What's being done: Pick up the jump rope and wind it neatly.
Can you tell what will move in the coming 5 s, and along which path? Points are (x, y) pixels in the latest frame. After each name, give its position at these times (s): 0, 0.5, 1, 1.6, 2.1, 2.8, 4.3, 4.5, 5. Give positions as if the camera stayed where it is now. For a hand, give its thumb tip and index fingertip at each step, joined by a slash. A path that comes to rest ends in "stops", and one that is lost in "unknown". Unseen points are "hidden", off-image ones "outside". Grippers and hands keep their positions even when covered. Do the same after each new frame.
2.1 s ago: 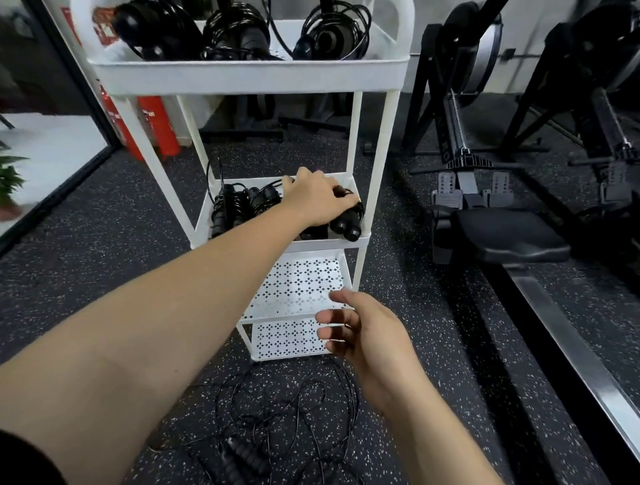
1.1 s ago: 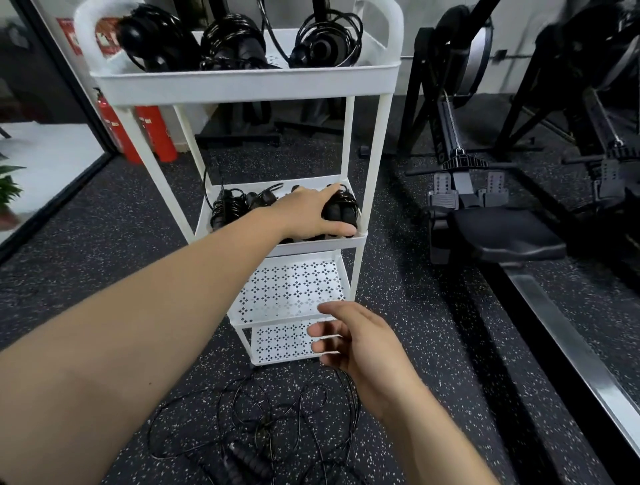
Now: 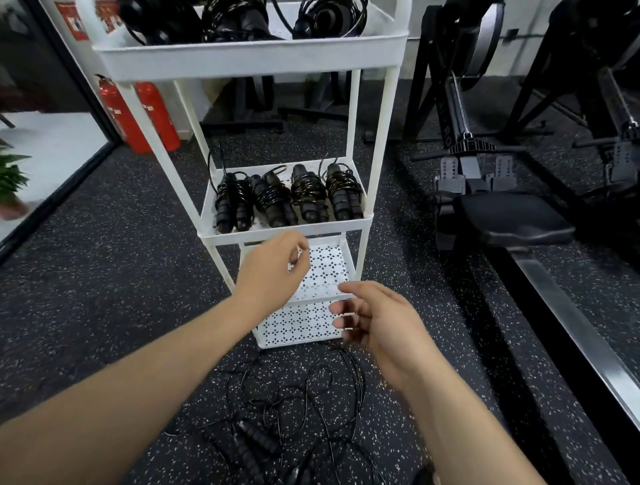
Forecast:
black jump rope with foam handles: (300, 468) (300, 468) (291, 472) (298, 469) (298, 431) (305, 398) (276, 400) (310, 359) (310, 337)
left hand: (304, 253)/(306, 255) (300, 391)/(301, 388) outside outside (300, 468)/(313, 447) (295, 413)/(296, 422) (321, 319)/(316, 344) (315, 323)/(320, 338) (318, 313)/(323, 329)
right hand: (350, 288)/(340, 286) (339, 332)/(334, 327) (328, 440)/(331, 446) (312, 473)/outside (312, 433)/(318, 438) (318, 383)/(325, 382) (326, 309)/(331, 320) (346, 300)/(342, 305) (326, 312)/(327, 315)

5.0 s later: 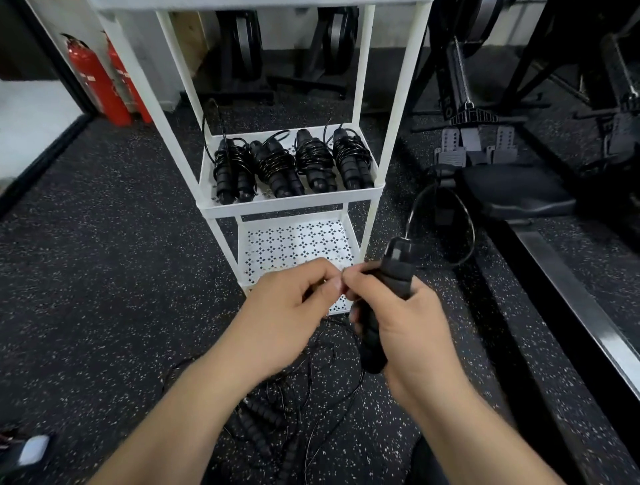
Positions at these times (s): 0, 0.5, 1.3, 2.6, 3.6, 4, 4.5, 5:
black jump rope with foam handles: (388, 295) (418, 285) (397, 291) (430, 286) (388, 307) (437, 282) (392, 304) (413, 294)
left hand: (340, 282)/(347, 299) (321, 273)/(333, 284) (326, 276)/(334, 283) (321, 280)/(327, 287) (336, 282)/(341, 297) (340, 292)/(336, 305) (345, 279)/(345, 306) (339, 269)/(350, 284)
right hand: (348, 281)/(350, 284) (387, 248)/(381, 248) (355, 270)/(351, 257) (399, 249)/(397, 243) (345, 282)/(342, 272) (407, 245)/(413, 245) (349, 282)/(350, 280) (377, 256)/(373, 250)

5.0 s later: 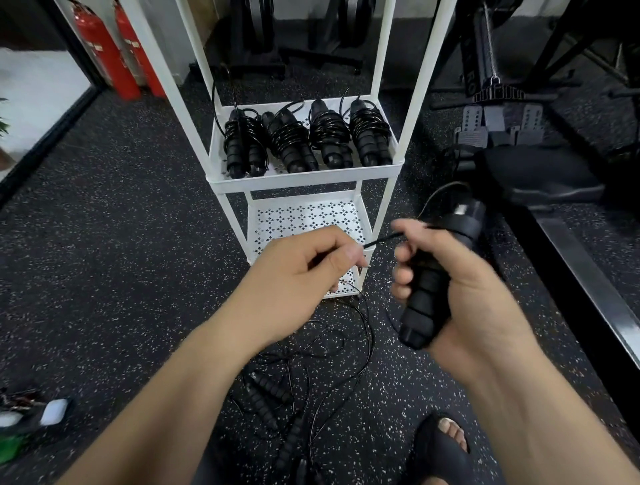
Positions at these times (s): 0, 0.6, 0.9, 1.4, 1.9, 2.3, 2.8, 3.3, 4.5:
black jump rope with foam handles: (436, 275) (471, 262) (420, 284) (467, 264) (413, 285) (476, 263) (409, 288) (464, 264) (405, 298)
left hand: (356, 247)/(367, 263) (352, 267)/(355, 285) (359, 250)/(365, 269) (352, 280)/(347, 294) (364, 261)/(366, 281) (347, 266)/(350, 275) (358, 255)/(366, 263) (336, 269)/(342, 277) (351, 257)/(362, 268)
right hand: (399, 234)/(393, 228) (447, 212)/(452, 217) (380, 245)/(374, 243) (437, 218)/(447, 221) (372, 251)/(361, 245) (449, 211)/(448, 210) (373, 248)/(355, 240) (445, 209)/(428, 207) (365, 258)/(354, 246)

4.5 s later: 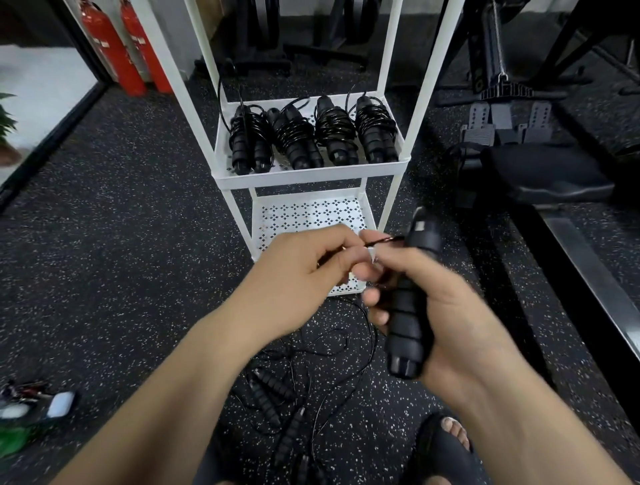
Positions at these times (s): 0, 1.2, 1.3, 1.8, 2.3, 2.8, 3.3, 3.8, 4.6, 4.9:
black jump rope with foam handles: (411, 295) (445, 270) (462, 264) (414, 289) (484, 265) (443, 274) (453, 270) (451, 268) (429, 280) (485, 260)
left hand: (357, 254)/(367, 265) (362, 257)/(360, 272) (355, 256)/(358, 267) (367, 261)/(370, 271) (357, 253)/(362, 266) (371, 269)/(368, 283) (359, 249)/(364, 255) (377, 273)/(375, 286) (377, 267)/(375, 291) (356, 260)/(368, 281)
right hand: (371, 254)/(359, 242) (414, 228)/(406, 220) (439, 216)/(429, 209) (370, 259)/(374, 250) (465, 213)/(470, 214) (404, 239)/(410, 236) (425, 224)/(412, 214) (414, 228)/(419, 232) (388, 245)/(386, 245) (464, 206)/(457, 205)

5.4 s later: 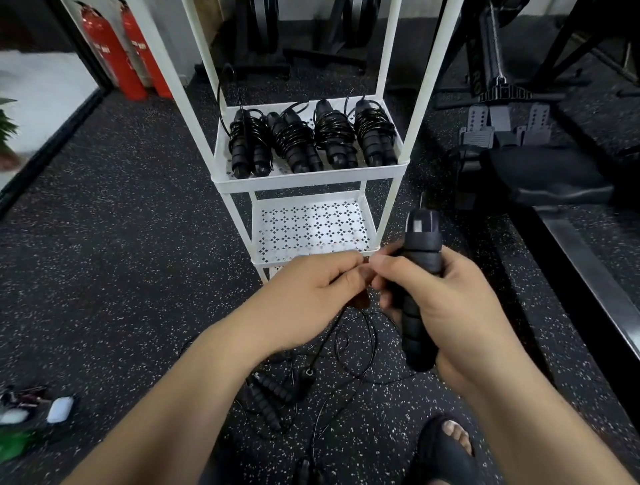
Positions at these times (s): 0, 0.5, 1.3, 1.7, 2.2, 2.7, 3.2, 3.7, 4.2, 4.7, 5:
black jump rope with foam handles: (418, 292) (472, 270) (468, 269) (418, 285) (456, 273) (422, 286) (436, 285) (364, 304) (351, 294) (346, 271) (339, 287)
left hand: (368, 269)/(369, 293) (353, 251)/(369, 262) (370, 270)/(378, 287) (369, 257)/(374, 276) (375, 280)/(386, 284) (382, 280)/(381, 287) (381, 293)/(372, 267) (339, 241)/(343, 234) (325, 233)/(331, 226) (310, 214)/(303, 217) (277, 189)/(310, 220)
right hand: (374, 261)/(380, 259) (454, 213)/(436, 209) (445, 215)/(444, 218) (378, 254)/(386, 258) (431, 222)/(433, 227) (384, 253)/(391, 256) (419, 230)/(423, 233) (376, 263)/(361, 257) (358, 264)/(357, 241) (331, 311)/(350, 215) (339, 336)/(336, 295)

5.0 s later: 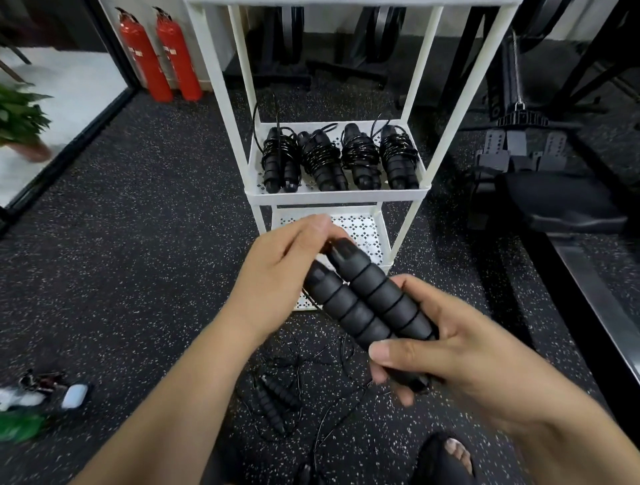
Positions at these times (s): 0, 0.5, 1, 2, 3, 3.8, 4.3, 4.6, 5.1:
black jump rope with foam handles: (370, 308) (380, 272) (434, 247) (349, 362) (410, 268) (374, 334) (363, 340) (409, 261) (394, 309)
left hand: (319, 215)/(344, 244) (326, 219)/(343, 242) (376, 313)/(400, 318) (360, 305)/(352, 309) (393, 321)/(380, 345) (384, 317)/(358, 314) (357, 286)/(357, 295) (375, 282)/(382, 311) (376, 296)/(360, 309)
right hand: (370, 353)/(366, 315) (365, 354)/(359, 302) (398, 307)/(403, 260) (395, 419)/(369, 381) (403, 319)/(420, 292) (390, 387)/(380, 342) (396, 414)/(363, 344) (403, 323)/(423, 274) (413, 361)/(407, 320)

